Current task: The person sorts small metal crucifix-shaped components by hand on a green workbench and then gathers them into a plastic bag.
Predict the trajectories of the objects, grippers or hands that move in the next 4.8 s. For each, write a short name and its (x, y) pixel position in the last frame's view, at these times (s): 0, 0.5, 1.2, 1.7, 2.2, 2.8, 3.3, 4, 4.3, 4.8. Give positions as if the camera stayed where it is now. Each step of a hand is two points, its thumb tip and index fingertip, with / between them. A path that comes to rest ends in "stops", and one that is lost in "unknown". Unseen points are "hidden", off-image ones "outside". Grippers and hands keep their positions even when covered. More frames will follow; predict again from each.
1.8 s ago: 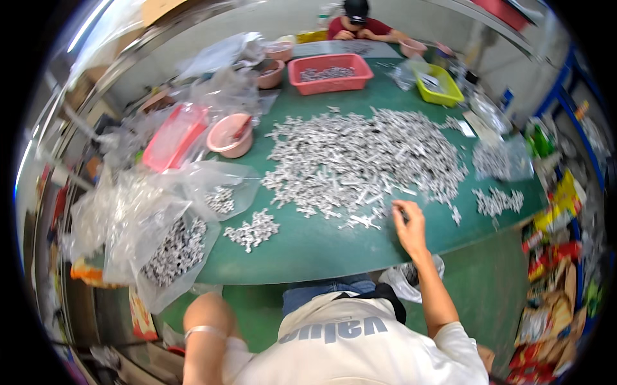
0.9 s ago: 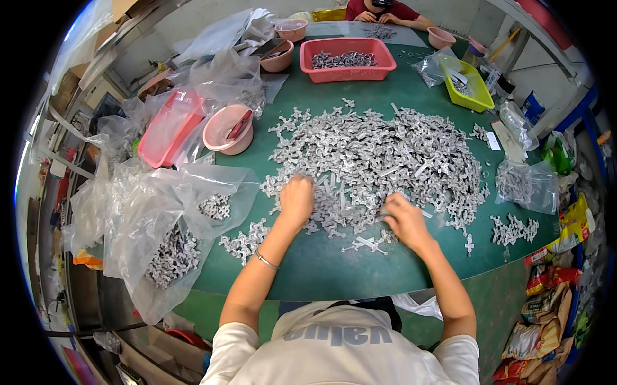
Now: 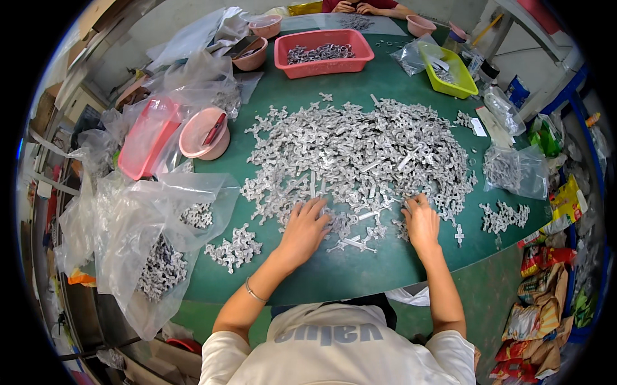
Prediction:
handful of grey metal strips: hidden (375, 198) (370, 194) (339, 213) (364, 203) (347, 202) (323, 183) (323, 166) (303, 178) (338, 182)
left hand: (325, 232)/(328, 219) (300, 258)/(305, 247) (310, 257)/(312, 248) (310, 257)/(313, 247) (315, 249)/(315, 240) (320, 253)/(316, 234) (318, 256)/(313, 237) (323, 258)/(317, 241) stops
right hand: (406, 211)/(406, 203) (376, 222)/(368, 214) (368, 184)/(363, 189) (330, 218)/(334, 214) (357, 194)/(357, 197) (335, 206)/(339, 200) (316, 191)/(325, 185) (307, 176)/(310, 173) (299, 183)/(302, 177) (326, 160)/(327, 165)

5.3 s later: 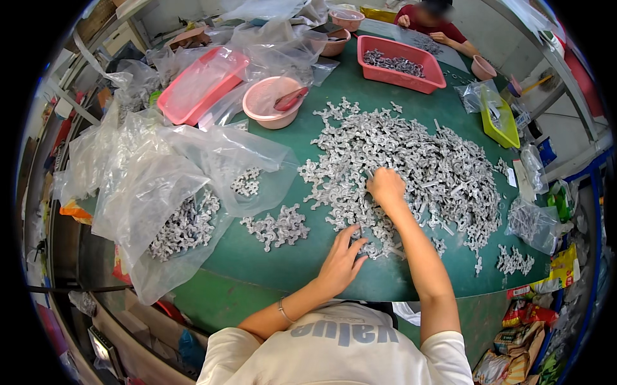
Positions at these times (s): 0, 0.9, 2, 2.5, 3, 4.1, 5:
handful of grey metal strips: (369, 174) (475, 198) (423, 184) (483, 200) (514, 241) (554, 238) hidden
left hand: (364, 258)/(366, 241) (359, 256)/(361, 242) (358, 254)/(362, 240) (358, 255)/(361, 240) (356, 253)/(360, 240) (344, 261)/(346, 245) (344, 262)/(348, 248)
right hand: (373, 182)/(378, 180) (465, 188)/(464, 191) (420, 189)/(423, 180) (498, 190)/(494, 189) (524, 232)/(523, 233) (551, 231)/(549, 235) (543, 229)/(544, 230)

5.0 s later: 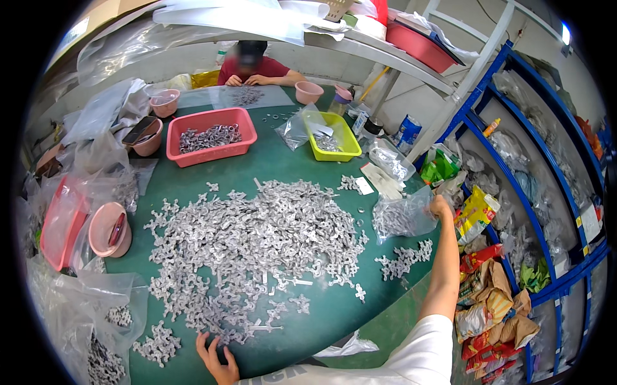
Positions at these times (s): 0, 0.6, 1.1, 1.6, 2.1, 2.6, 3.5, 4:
left hand: (224, 352)/(217, 342) (224, 353)/(218, 342) (228, 352)/(224, 343) (230, 352)/(227, 344) (231, 351)/(229, 343) (243, 305)/(240, 287) (278, 232)/(267, 208) (274, 241)/(267, 212)
right hand: (423, 208)/(426, 207) (432, 210)/(436, 215) (426, 215)/(432, 218) (436, 177)/(438, 183) (392, 206)/(400, 205) (308, 215)/(317, 199) (288, 230)/(298, 215) (285, 240)/(294, 220)

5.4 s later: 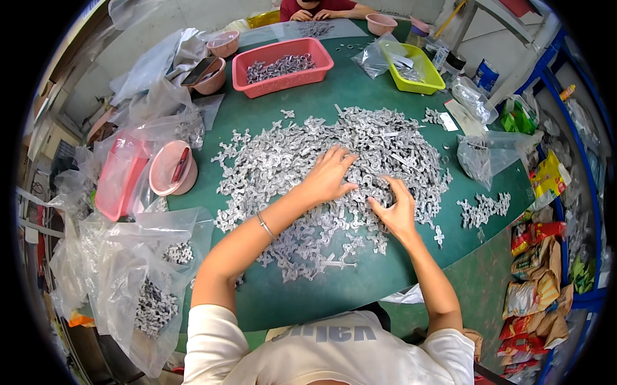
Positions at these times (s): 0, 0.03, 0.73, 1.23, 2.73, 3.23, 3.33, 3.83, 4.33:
left hand: (354, 188)/(356, 157) (354, 189)/(356, 159) (340, 206)/(347, 184) (346, 199)/(352, 174) (326, 234)/(343, 211) (328, 234)/(343, 210) stops
right hand: (372, 201)/(384, 178) (372, 202)/(383, 180) (342, 246)/(345, 222) (347, 206)/(359, 178) unknown

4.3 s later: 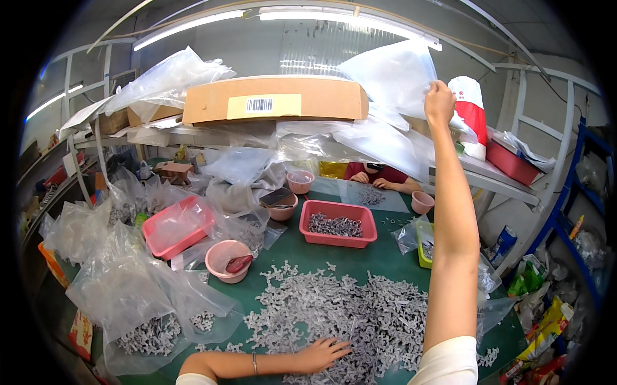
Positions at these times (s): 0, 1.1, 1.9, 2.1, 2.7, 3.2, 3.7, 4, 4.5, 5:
large clear plastic bag: (395, 77) (444, 60) (370, 216) (373, 257) (374, 295) (366, 352) outside outside outside (385, 347)
left hand: (333, 363)/(349, 350) (344, 357)/(355, 337) (265, 230)/(303, 227) (258, 229)/(285, 226) (331, 331)/(274, 276) (316, 368)/(315, 367) outside outside outside (352, 290)/(359, 287)
right hand: (430, 85)/(430, 87) (524, 101)/(520, 98) (451, 230)/(442, 230) (460, 250)/(455, 249) (451, 252)/(438, 242) (398, 344)/(379, 304) outside/(338, 384) outside outside outside/(389, 384)

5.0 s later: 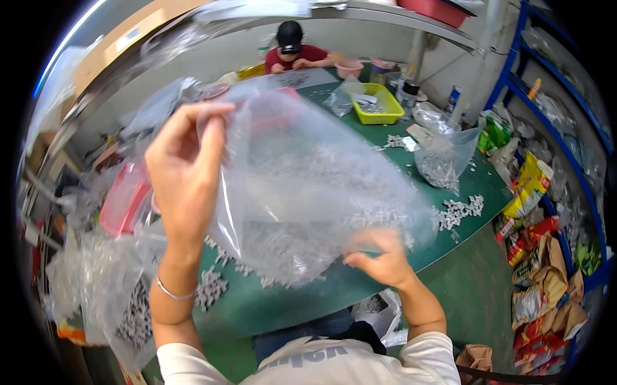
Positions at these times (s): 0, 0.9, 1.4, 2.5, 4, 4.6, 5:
small clear bag of metal parts: (443, 162) (445, 155) (499, 126) hidden (379, 182) (373, 155) (387, 119)
large clear plastic bag: (308, 183) (390, 90) (433, 100) (416, 120) (378, 167) (367, 158) (377, 122)
left hand: (220, 116)/(230, 111) (353, 76)/(357, 69) (420, 96)/(425, 89) (403, 238)/(408, 221) (383, 165)/(390, 182) (365, 172)/(370, 189) (365, 156)/(369, 176)
right hand: (346, 251)/(358, 245) (454, 150)/(449, 150) (504, 101)/(505, 108) (448, 130)/(437, 126) (383, 167)/(382, 162) (382, 176)/(378, 176) (403, 115)/(403, 125)

